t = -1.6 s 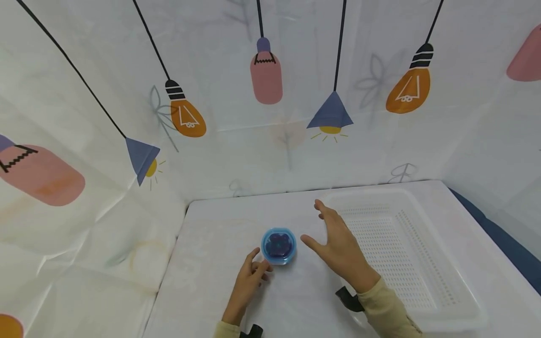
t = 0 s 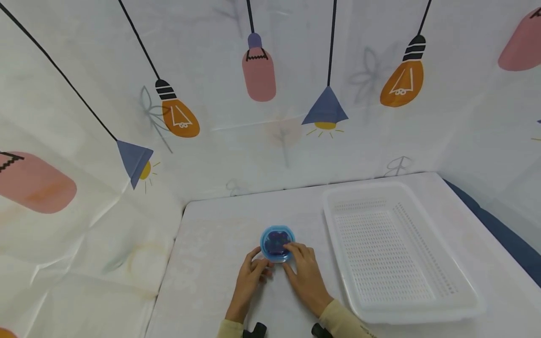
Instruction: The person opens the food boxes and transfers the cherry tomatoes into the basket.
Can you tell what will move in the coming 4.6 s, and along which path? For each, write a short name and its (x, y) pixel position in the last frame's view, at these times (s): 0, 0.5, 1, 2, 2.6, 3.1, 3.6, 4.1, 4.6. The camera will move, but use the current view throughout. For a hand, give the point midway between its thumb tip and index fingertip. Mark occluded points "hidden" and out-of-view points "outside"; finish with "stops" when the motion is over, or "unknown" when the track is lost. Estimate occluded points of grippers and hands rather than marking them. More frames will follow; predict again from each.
blue plastic lid: (277, 241) (277, 242) (277, 241) (269, 235) (268, 215) (270, 207) (279, 206) (282, 213) (285, 220)
right hand: (284, 259) (285, 262) (285, 259) (282, 240) (286, 220) (287, 213) (294, 214) (297, 220) (297, 227)

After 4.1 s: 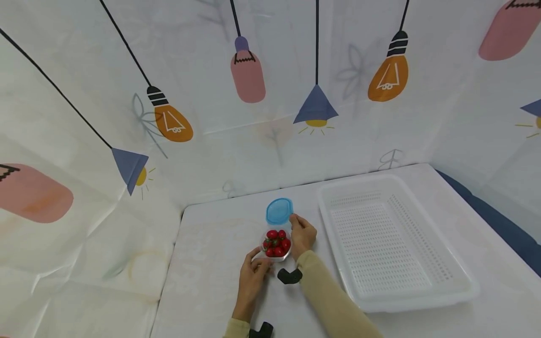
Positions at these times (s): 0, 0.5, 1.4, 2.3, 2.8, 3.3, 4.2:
right hand: (293, 217) (294, 224) (292, 215) (266, 242) stops

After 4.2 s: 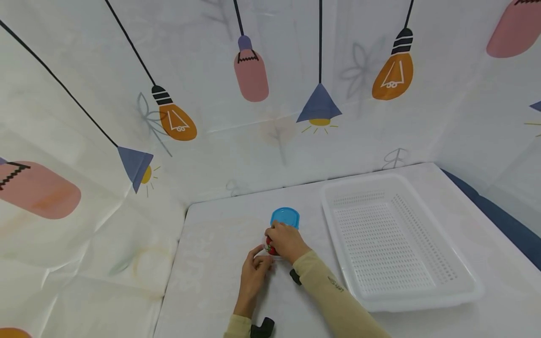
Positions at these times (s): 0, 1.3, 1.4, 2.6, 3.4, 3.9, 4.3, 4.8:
red cherry tomato: (270, 238) (261, 208) (264, 201) (324, 186) (334, 204) (336, 210) stops
right hand: (268, 242) (262, 212) (266, 205) (327, 188) (337, 207) (339, 213) (337, 210) (326, 191)

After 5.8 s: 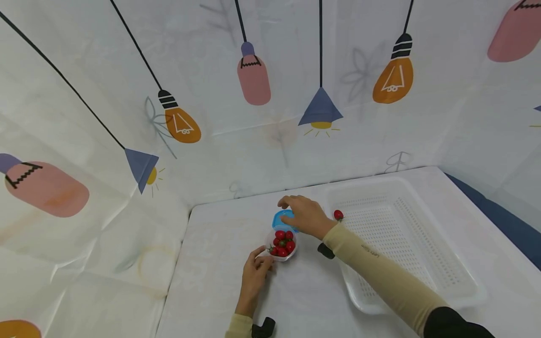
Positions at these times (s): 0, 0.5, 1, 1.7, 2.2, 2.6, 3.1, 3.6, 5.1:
red cherry tomato: (274, 252) (274, 252) (272, 250) (272, 252) (272, 250) (272, 245) (274, 230) (280, 221) (306, 196)
right hand: (280, 214) (271, 242) (270, 253) (272, 255) (270, 255) (270, 248) (273, 234) (280, 224) (307, 197)

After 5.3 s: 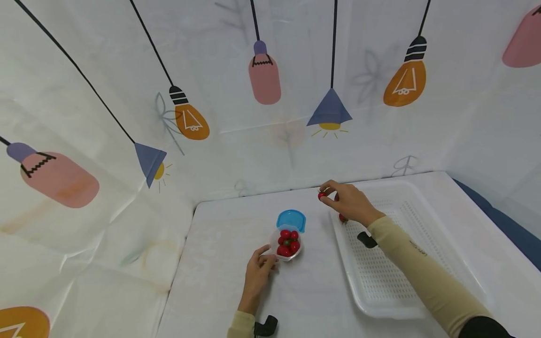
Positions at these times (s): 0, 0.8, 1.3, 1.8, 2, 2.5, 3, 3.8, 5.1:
red cherry tomato: (321, 195) (347, 204) (353, 216) (355, 220) stops
right hand: (322, 197) (348, 206) (354, 218) (357, 223) (358, 221) (345, 209) (315, 209) (283, 243) (283, 255)

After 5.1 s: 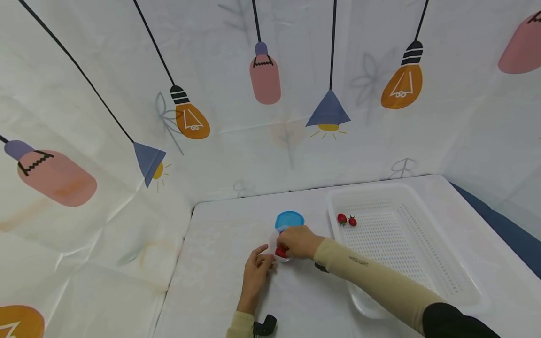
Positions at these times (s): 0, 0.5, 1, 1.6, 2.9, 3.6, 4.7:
red cherry tomato: (280, 244) hidden hidden (278, 247) (278, 246) (280, 238) (299, 217)
right hand: (282, 256) (284, 257) (283, 258) (280, 259) (276, 252) (278, 243) (297, 221)

